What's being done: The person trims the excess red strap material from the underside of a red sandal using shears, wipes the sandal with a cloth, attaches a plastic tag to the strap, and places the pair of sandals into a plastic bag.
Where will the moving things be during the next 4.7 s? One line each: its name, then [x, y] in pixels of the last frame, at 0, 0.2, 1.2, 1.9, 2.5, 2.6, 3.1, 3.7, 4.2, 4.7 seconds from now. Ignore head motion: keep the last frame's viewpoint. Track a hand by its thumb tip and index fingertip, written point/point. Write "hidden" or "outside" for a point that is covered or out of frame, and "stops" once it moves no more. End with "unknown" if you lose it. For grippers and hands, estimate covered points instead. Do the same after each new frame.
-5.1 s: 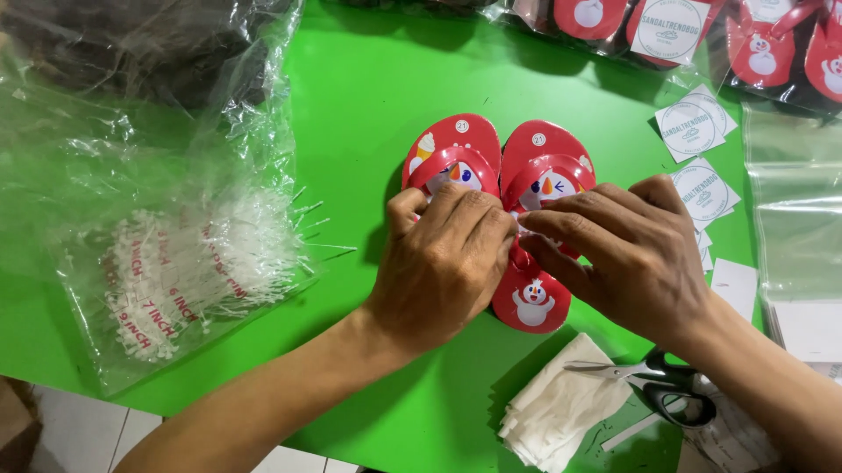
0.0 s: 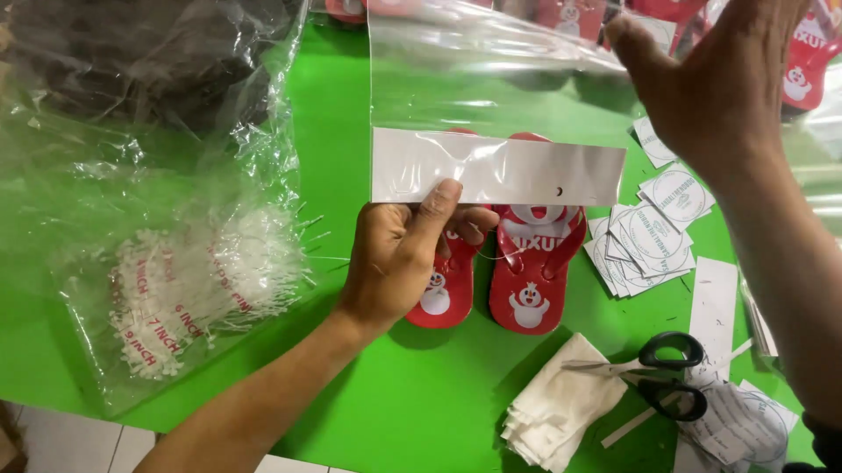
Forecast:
clear plastic bag with white header: [497, 105] [489, 120] [461, 120] [432, 117] [427, 119] [428, 118] [420, 122] [386, 108] stops
white cloth: [562, 402] [562, 402] [562, 402] [537, 418] [549, 330] [511, 284] [482, 328] [639, 141] [617, 204] [553, 239]
left hand: [458, 190]/[491, 225] [460, 191]/[471, 230] [472, 206]/[449, 166] [407, 168]/[386, 154] [403, 167]/[385, 151] [401, 164]/[382, 151] [397, 167]/[384, 151] [367, 159]/[340, 133] [375, 161]/[347, 136] [373, 163]/[350, 144]
right hand: [604, 50]/outside [524, 191]/[527, 128] [489, 207]/[480, 187] [561, 443]/[516, 403] [552, 330]/[524, 302] [519, 292]/[500, 261] [505, 344]/[480, 320] [608, 143]/[604, 125] [638, 199]/[616, 193] [572, 249]/[552, 223]

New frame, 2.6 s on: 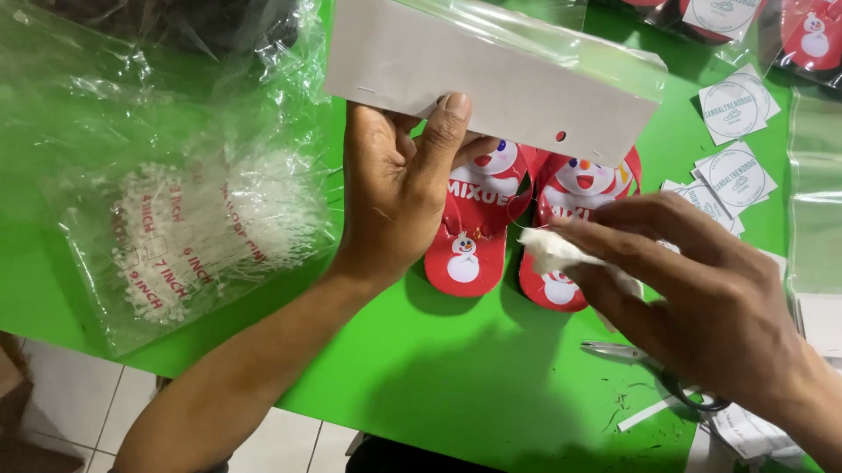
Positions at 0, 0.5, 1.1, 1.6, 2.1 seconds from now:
clear plastic bag with white header: [497, 55] [485, 60] [448, 38] stops
white cloth: [568, 259] [525, 304] [730, 107] [678, 181] [609, 214]
left hand: [459, 109]/[433, 93] [454, 113]/[434, 94] [419, 99]/[386, 67] [429, 102]/[394, 71] [428, 104]/[398, 81]
right hand: [569, 269]/[554, 232] [545, 323]/[521, 295] [686, 109]/[685, 87] [702, 177]/[677, 169] [626, 226]/[607, 196]

